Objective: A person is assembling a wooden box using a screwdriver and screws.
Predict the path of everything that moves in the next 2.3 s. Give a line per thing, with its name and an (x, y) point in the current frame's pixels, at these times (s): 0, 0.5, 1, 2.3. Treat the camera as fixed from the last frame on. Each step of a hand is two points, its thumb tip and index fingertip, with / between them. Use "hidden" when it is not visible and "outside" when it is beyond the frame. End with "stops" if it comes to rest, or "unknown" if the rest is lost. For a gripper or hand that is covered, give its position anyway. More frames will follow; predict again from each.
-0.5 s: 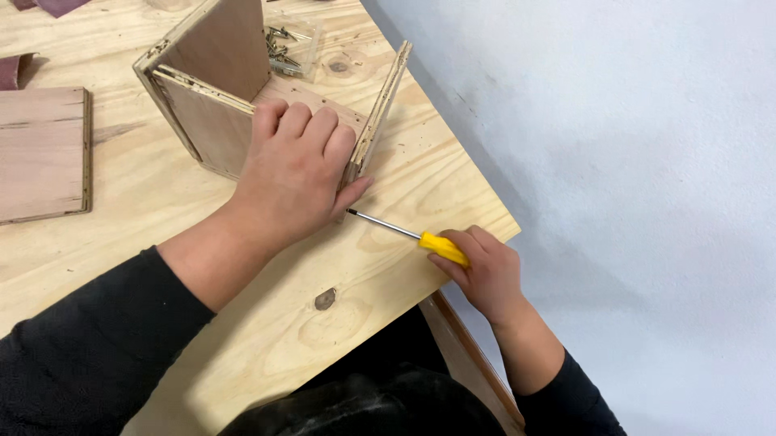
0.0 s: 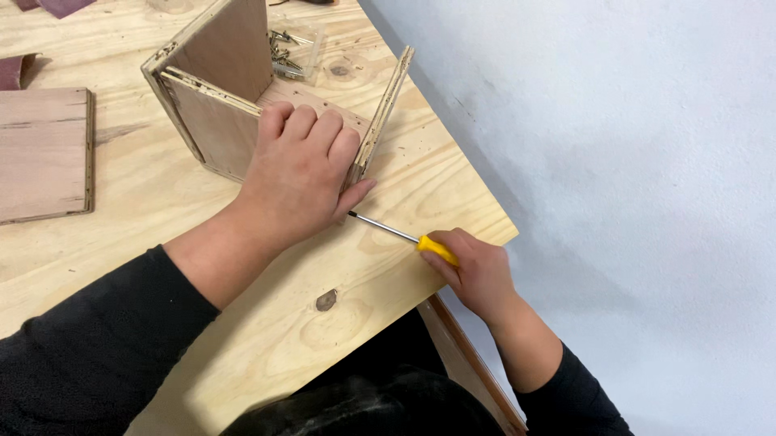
partly assembled plywood box: (273, 97) (271, 99) (217, 148) (251, 157)
small yellow-handled Phillips screwdriver: (416, 241) (451, 243) (481, 229) (400, 143)
left hand: (368, 184)/(343, 142) (359, 189)/(328, 168) (104, 215)/(112, 167) (131, 77)/(144, 64)
right hand: (427, 252)/(431, 242) (465, 253)/(464, 244) (491, 243)/(485, 240) (391, 171)/(374, 156)

